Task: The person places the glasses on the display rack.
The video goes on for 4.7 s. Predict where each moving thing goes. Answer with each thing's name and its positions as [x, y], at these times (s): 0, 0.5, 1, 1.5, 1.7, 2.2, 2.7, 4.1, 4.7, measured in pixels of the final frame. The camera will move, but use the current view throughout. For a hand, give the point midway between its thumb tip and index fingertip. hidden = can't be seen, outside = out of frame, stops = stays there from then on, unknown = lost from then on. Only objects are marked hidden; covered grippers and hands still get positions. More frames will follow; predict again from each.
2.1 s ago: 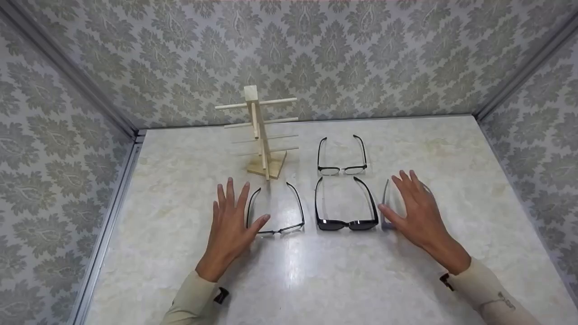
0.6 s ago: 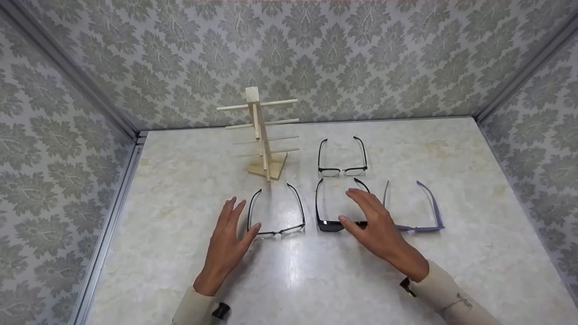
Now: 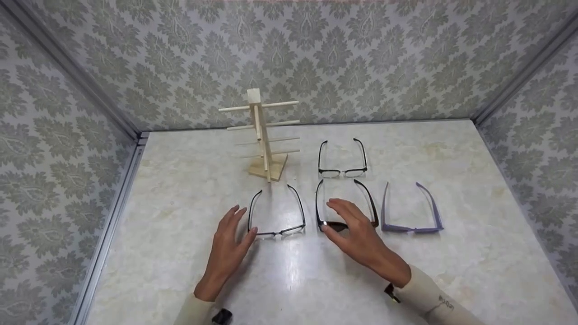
thin dark-framed eyeglasses: [277, 233] [277, 233] [277, 233] [277, 232] [276, 232] [276, 233] [278, 232] [281, 225] [278, 209]
left hand: [248, 217] [247, 220] [248, 221] [250, 224] [251, 224] [250, 224] [252, 223] [253, 216] [249, 200]
right hand: [319, 213] [308, 220] [301, 221] [292, 225] [290, 225] [293, 221] [297, 217] [301, 209] [297, 194]

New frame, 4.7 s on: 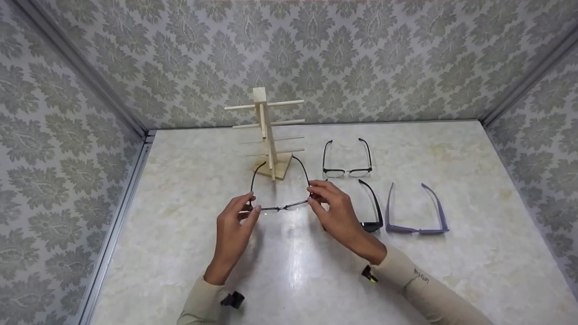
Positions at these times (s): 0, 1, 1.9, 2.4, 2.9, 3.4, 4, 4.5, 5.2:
thin dark-framed eyeglasses: [282, 208] [279, 189] [274, 177] stops
left hand: [254, 198] [252, 179] [248, 168] [247, 166] [247, 166] [247, 164] [243, 177] [253, 190] [276, 202]
right hand: [301, 193] [299, 176] [292, 165] [291, 164] [290, 163] [291, 162] [311, 164] [327, 170] [352, 187]

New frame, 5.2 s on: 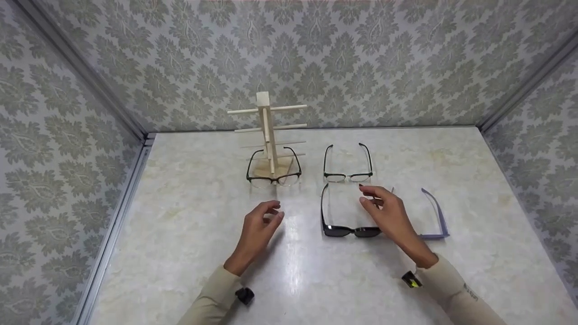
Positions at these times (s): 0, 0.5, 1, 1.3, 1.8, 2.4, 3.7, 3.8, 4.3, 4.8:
black sunglasses: [352, 230] [352, 230] [352, 230] [353, 230] [352, 230] [348, 233] [329, 229] [327, 229] [324, 229] [317, 229]
left hand: [277, 206] [293, 212] [311, 217] [318, 218] [321, 216] [316, 218] [295, 216] [294, 216] [289, 216] [281, 218]
right hand: [354, 191] [365, 204] [367, 212] [367, 215] [367, 217] [364, 220] [348, 216] [347, 215] [345, 213] [339, 212]

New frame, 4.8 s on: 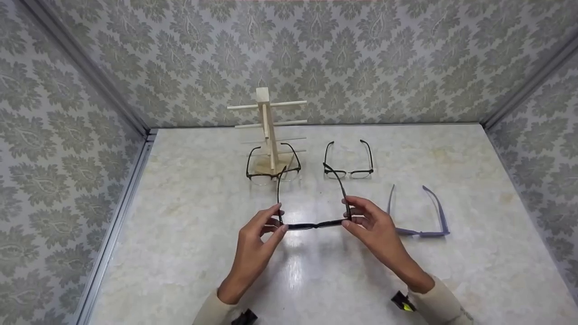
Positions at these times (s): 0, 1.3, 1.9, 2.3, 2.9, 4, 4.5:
black sunglasses: [315, 225] [289, 210] [286, 199] [283, 188] [281, 175] [273, 164] [273, 162]
left hand: [280, 213] [256, 199] [252, 187] [249, 176] [247, 162] [240, 149] [241, 148]
right hand: [338, 208] [312, 194] [310, 184] [307, 172] [303, 159] [294, 149] [292, 146]

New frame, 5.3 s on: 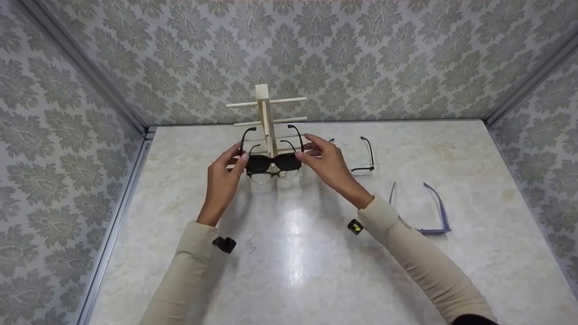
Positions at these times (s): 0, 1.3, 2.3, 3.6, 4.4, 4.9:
left hand: [239, 146] [263, 181] [299, 198] [336, 207] [365, 214] [377, 217]
right hand: [295, 143] [345, 163] [393, 181] [440, 206] [434, 214] [433, 216]

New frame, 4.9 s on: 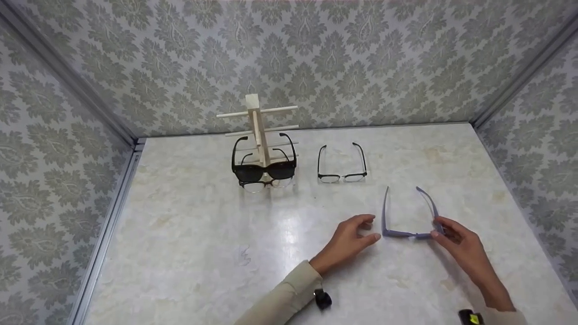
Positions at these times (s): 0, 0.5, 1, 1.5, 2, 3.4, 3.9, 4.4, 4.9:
purple-framed glasses: [414, 235] [414, 235] [412, 235] [407, 231] [401, 229] [357, 219] [352, 213] [346, 206] [333, 201]
left hand: [372, 224] [380, 223] [382, 222] [379, 218] [371, 214] [326, 205] [320, 199] [315, 192] [299, 188]
right hand: [427, 220] [427, 222] [427, 221] [425, 218] [417, 217] [376, 206] [373, 200] [370, 192] [355, 188]

